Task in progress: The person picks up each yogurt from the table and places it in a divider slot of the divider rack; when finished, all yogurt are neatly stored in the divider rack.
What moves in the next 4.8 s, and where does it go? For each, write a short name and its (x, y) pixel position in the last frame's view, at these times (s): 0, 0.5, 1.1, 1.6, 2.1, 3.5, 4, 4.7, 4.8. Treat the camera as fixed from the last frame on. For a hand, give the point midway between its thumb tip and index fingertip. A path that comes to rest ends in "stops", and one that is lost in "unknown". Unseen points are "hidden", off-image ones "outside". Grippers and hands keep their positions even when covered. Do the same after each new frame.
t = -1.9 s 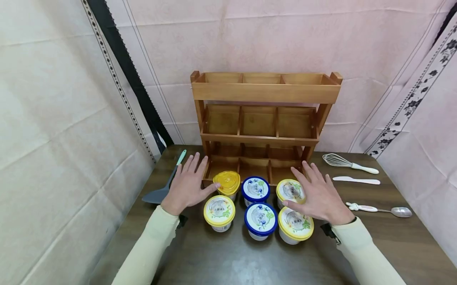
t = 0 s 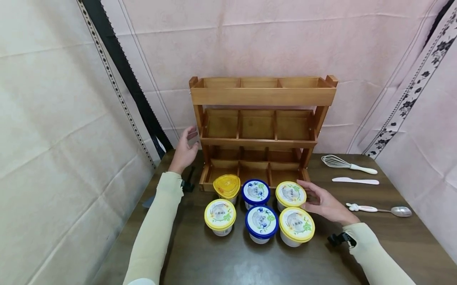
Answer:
yogurt cup with yellow lid: (290, 196) (290, 196) (289, 196) (291, 192) (293, 182) (290, 170) (289, 173) stops
left hand: (195, 133) (195, 123) stops
right hand: (297, 193) (296, 193) (295, 193) (297, 190) (300, 179) (296, 167) (293, 172) (296, 172) (297, 172)

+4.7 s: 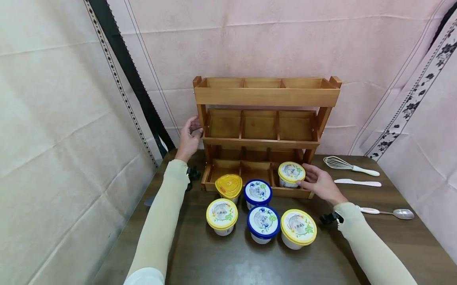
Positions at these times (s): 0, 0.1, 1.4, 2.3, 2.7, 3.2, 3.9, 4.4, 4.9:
yogurt cup with yellow lid: (298, 229) (298, 229) (298, 229) (300, 225) (303, 214) (301, 198) (288, 174) (278, 165) (271, 161)
right hand: (298, 173) (299, 172) (300, 212) (305, 221) (309, 211) (306, 196) (293, 171) (283, 164) (276, 159)

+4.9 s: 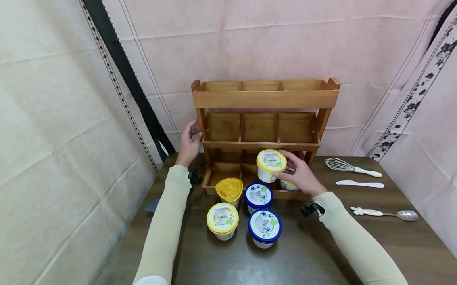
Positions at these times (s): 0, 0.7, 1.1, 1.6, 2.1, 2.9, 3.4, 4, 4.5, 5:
yogurt cup with yellow lid: (271, 164) (261, 166) (258, 169) (257, 173) (259, 173) (259, 177) stops
right hand: (276, 162) (264, 165) (261, 167) (260, 169) (261, 169) (266, 168) (265, 180) (265, 193) (264, 196) (261, 195)

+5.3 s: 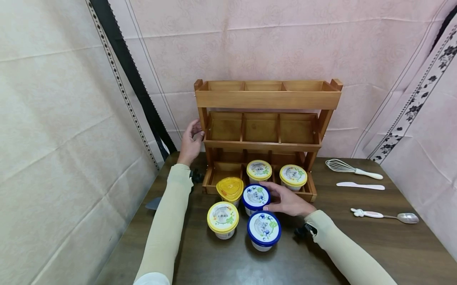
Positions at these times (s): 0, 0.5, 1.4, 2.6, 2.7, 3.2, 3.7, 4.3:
yogurt cup with blue lid: (256, 199) (258, 195) (256, 176) (237, 164) (235, 165) (229, 166) (225, 167) (224, 168)
right hand: (260, 195) (263, 191) (261, 172) (240, 163) (239, 163) (233, 165) (228, 164) (226, 166)

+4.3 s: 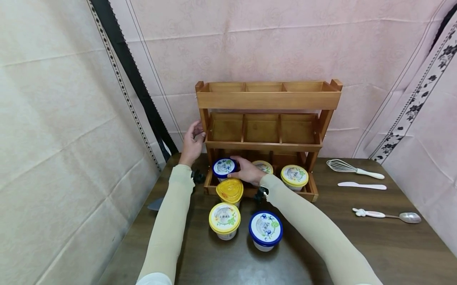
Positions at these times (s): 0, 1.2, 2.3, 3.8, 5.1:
right hand: (228, 167) (230, 163) (251, 175) (269, 218) (270, 223)

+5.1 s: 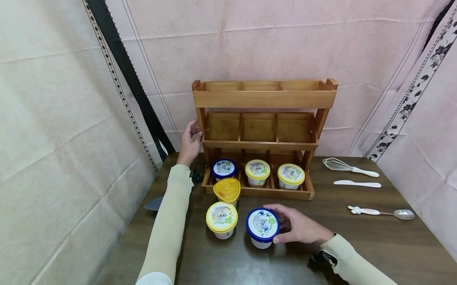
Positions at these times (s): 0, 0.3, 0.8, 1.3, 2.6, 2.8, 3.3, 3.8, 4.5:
yogurt cup with blue lid: (263, 227) (265, 219) (271, 198) (278, 175) (297, 123) (298, 124) (298, 128) stops
right hand: (267, 221) (269, 213) (276, 193) (284, 171) (302, 120) (303, 120) (302, 128) (303, 128) (310, 129)

